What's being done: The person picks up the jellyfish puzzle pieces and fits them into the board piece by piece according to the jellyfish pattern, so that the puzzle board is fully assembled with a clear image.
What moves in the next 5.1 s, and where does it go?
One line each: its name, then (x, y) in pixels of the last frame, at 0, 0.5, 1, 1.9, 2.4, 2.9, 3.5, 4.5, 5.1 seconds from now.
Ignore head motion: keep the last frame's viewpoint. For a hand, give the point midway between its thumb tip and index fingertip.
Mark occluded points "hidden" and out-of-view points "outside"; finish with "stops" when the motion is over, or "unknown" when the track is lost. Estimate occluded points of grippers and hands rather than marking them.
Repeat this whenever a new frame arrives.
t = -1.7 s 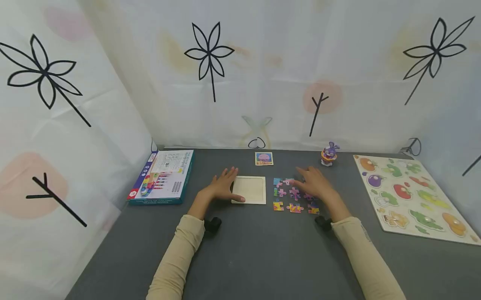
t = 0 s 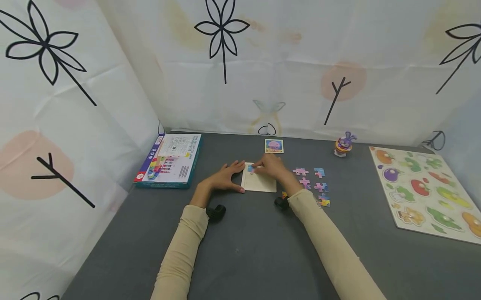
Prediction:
pink and blue edge puzzle piece: (301, 172) (301, 172) (300, 172) (271, 165) (257, 170) (257, 169) (257, 169) stops
blue corner puzzle piece with pink patch: (319, 172) (319, 172) (319, 172) (319, 172) (319, 172) (319, 172) (319, 172) (320, 173) (280, 166)
right hand: (251, 169) (263, 162) (305, 170) (275, 166) (259, 169) (258, 169) (259, 167) (322, 172) (283, 166)

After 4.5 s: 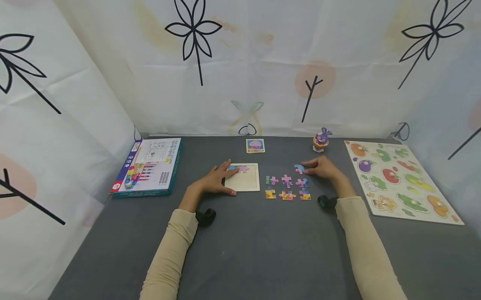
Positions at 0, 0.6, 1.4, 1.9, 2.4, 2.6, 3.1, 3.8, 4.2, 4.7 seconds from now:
blue corner puzzle piece with pink patch: (300, 169) (262, 165) (252, 168) stops
green and purple edge puzzle piece: (271, 180) (271, 180) (271, 180) (271, 180) (271, 180) (270, 180) (234, 175) stops
right hand: (302, 168) (265, 165) (249, 170) (262, 170) (271, 179) (270, 179) (235, 175) (230, 175) (234, 172) (287, 178)

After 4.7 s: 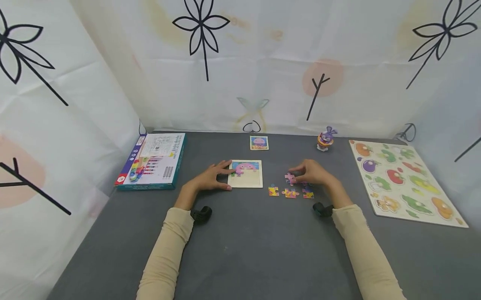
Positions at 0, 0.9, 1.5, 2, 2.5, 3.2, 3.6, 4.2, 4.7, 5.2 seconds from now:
pink and purple center puzzle piece: (290, 178) (251, 172) (243, 172) stops
blue and purple edge puzzle piece: (305, 181) (305, 181) (305, 181) (305, 181) (306, 180) (270, 169) (256, 171) stops
right hand: (290, 176) (253, 172) (242, 173) (256, 167) (310, 180) (275, 170) (256, 172) (253, 173) (278, 187) (275, 190)

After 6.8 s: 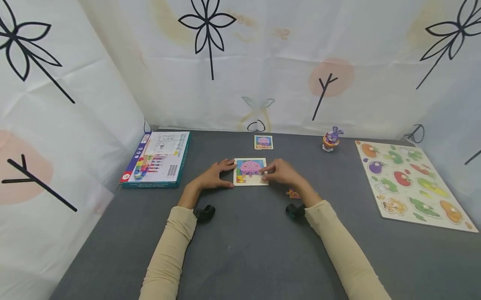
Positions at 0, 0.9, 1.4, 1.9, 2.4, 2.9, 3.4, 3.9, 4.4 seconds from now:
orange and pink edge puzzle piece: (293, 194) (292, 193) (291, 190) (283, 185) (249, 179) stops
yellow and blue corner puzzle piece: (313, 194) (313, 194) (313, 194) (313, 194) (313, 194) (313, 194) (313, 194) (313, 192) (283, 181)
right hand: (260, 176) (294, 195) (294, 193) (286, 186) (251, 179) (249, 179) (303, 179) (316, 195) (286, 184)

